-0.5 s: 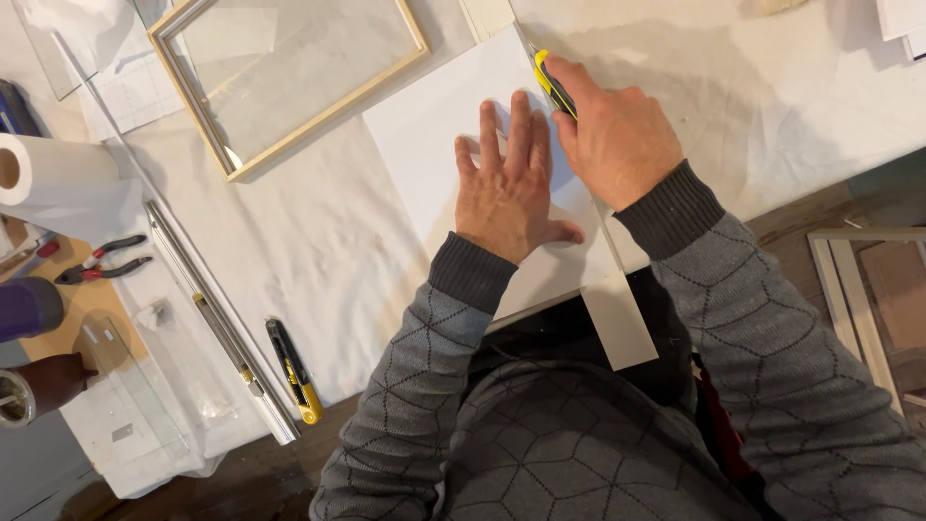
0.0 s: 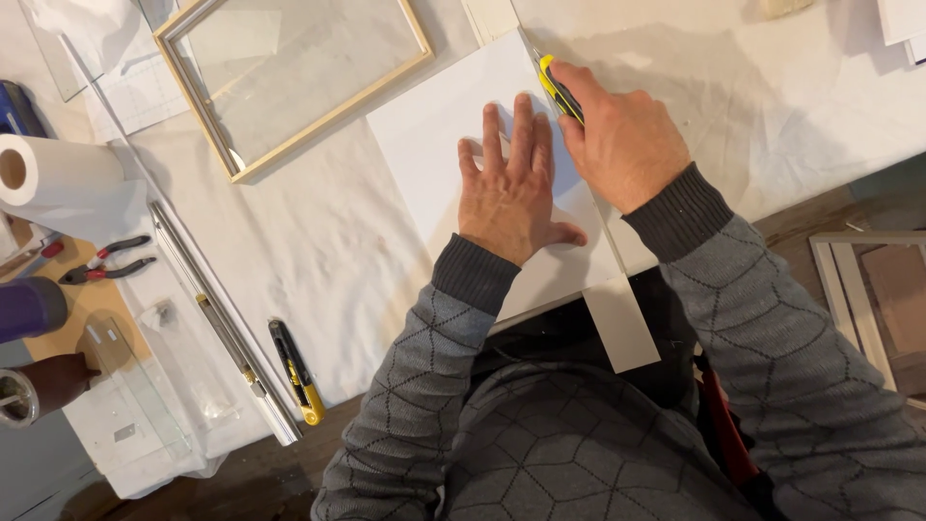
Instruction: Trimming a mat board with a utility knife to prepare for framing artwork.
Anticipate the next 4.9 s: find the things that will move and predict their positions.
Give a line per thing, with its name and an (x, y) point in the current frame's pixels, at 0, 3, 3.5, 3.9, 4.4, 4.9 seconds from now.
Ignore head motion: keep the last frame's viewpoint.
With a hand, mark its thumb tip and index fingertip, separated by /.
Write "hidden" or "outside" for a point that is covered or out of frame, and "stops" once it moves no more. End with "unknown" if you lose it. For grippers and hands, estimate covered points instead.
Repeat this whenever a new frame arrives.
bright yellow and black utility knife: (563, 95) hidden hidden hidden (586, 111) (585, 120)

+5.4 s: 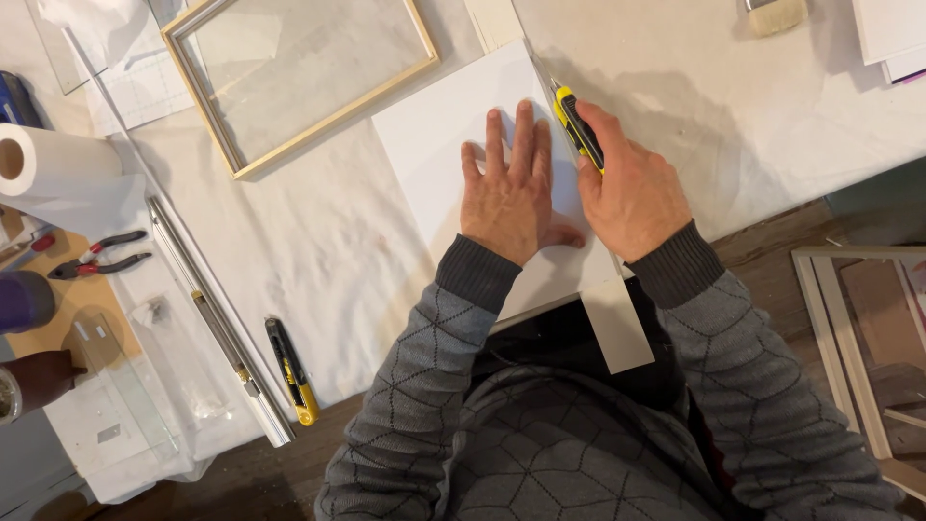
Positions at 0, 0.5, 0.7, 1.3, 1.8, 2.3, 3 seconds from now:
bright yellow and black utility knife: (580, 130) (575, 118) (572, 121) (584, 134) (600, 170) (611, 198) (644, 278)
right hand: (582, 163)/(586, 101) (577, 153)/(581, 91) (576, 153)/(578, 94) (587, 163)/(587, 106) (602, 199)/(602, 142) (615, 229)/(614, 170) (648, 310)/(645, 249)

